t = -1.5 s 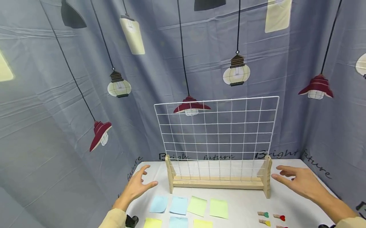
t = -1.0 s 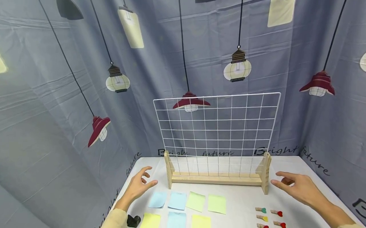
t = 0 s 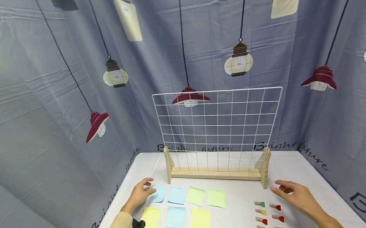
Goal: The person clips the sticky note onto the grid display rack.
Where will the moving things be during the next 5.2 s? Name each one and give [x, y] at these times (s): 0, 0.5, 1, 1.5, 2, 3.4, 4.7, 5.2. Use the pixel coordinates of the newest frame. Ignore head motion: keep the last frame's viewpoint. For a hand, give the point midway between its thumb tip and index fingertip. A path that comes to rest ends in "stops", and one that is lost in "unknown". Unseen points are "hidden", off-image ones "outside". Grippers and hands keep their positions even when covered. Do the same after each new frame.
blue sticky note: [157, 194] [157, 194] [157, 194] [159, 194] [158, 195] [160, 177] [174, 165] [180, 155]
wooden clip with red heart: [276, 206] [276, 206] [276, 206] [275, 205] [275, 206] [278, 191] [249, 165] [238, 154]
left hand: [159, 185] [159, 188] [159, 189] [160, 189] [156, 188] [158, 171] [172, 155] [177, 147]
right hand: [278, 185] [280, 192] [279, 199] [279, 201] [280, 206] [283, 190] [253, 164] [241, 152]

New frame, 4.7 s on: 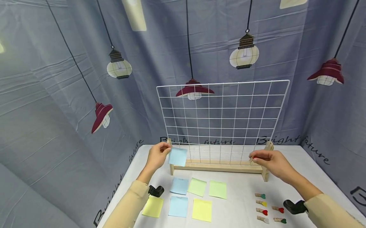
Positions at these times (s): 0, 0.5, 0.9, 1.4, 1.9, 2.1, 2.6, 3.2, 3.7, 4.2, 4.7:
blue sticky note: [178, 157] [183, 148] [186, 142] [188, 135] [189, 127] [190, 125] [190, 120] stops
wooden clip with red heart: [252, 158] [241, 147] [228, 139] [216, 132] [207, 122] [204, 121] [198, 114] [194, 109] [192, 107] stops
left hand: [175, 148] [181, 140] [182, 134] [185, 127] [186, 119] [186, 117] [187, 113] stops
right hand: [256, 158] [245, 146] [232, 137] [221, 129] [212, 120] [209, 118] [202, 111] [198, 106] [197, 104] [196, 104] [194, 105]

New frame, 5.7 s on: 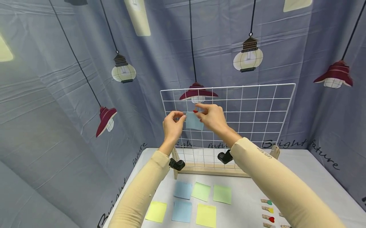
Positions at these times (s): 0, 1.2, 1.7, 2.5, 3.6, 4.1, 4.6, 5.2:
left hand: [189, 115] [196, 126] [198, 134] [197, 145] [195, 163] [187, 172] [177, 180] [167, 187]
right hand: [200, 109] [210, 129] [222, 141] [240, 155] [255, 169] [259, 174] [261, 175] [263, 176]

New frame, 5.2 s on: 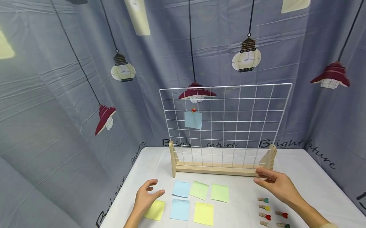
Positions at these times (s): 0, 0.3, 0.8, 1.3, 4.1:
yellow sticky note: [154, 210] [154, 210] [154, 210] [154, 210] [172, 195]
left hand: [165, 185] [161, 189] [159, 194] [157, 199] [169, 186]
right hand: [259, 174] [263, 176] [269, 181] [279, 187] [286, 216]

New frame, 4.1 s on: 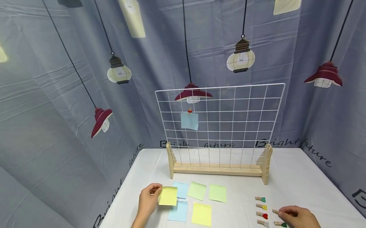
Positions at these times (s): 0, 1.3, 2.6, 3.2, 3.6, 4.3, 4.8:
yellow sticky note: [168, 196] [193, 172] [213, 141] [213, 130] [214, 126] [214, 123] [213, 121]
wooden clip with red heart: [278, 213] [262, 175] [236, 143] [225, 131] [222, 125] [220, 115] [219, 111]
left hand: [166, 188] [190, 162] [209, 132] [209, 123] [210, 118] [210, 115] [209, 114]
right hand: [283, 215] [267, 174] [240, 141] [231, 130] [229, 122] [227, 114] [226, 109]

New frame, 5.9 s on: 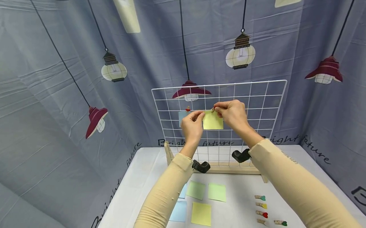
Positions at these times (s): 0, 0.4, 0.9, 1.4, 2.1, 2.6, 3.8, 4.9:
left hand: [209, 112] [209, 112] [209, 112] [209, 112] [210, 115] [210, 125] [198, 144] [184, 155]
right hand: [220, 107] [219, 107] [219, 107] [219, 106] [223, 113] [222, 122] [235, 145] [258, 160]

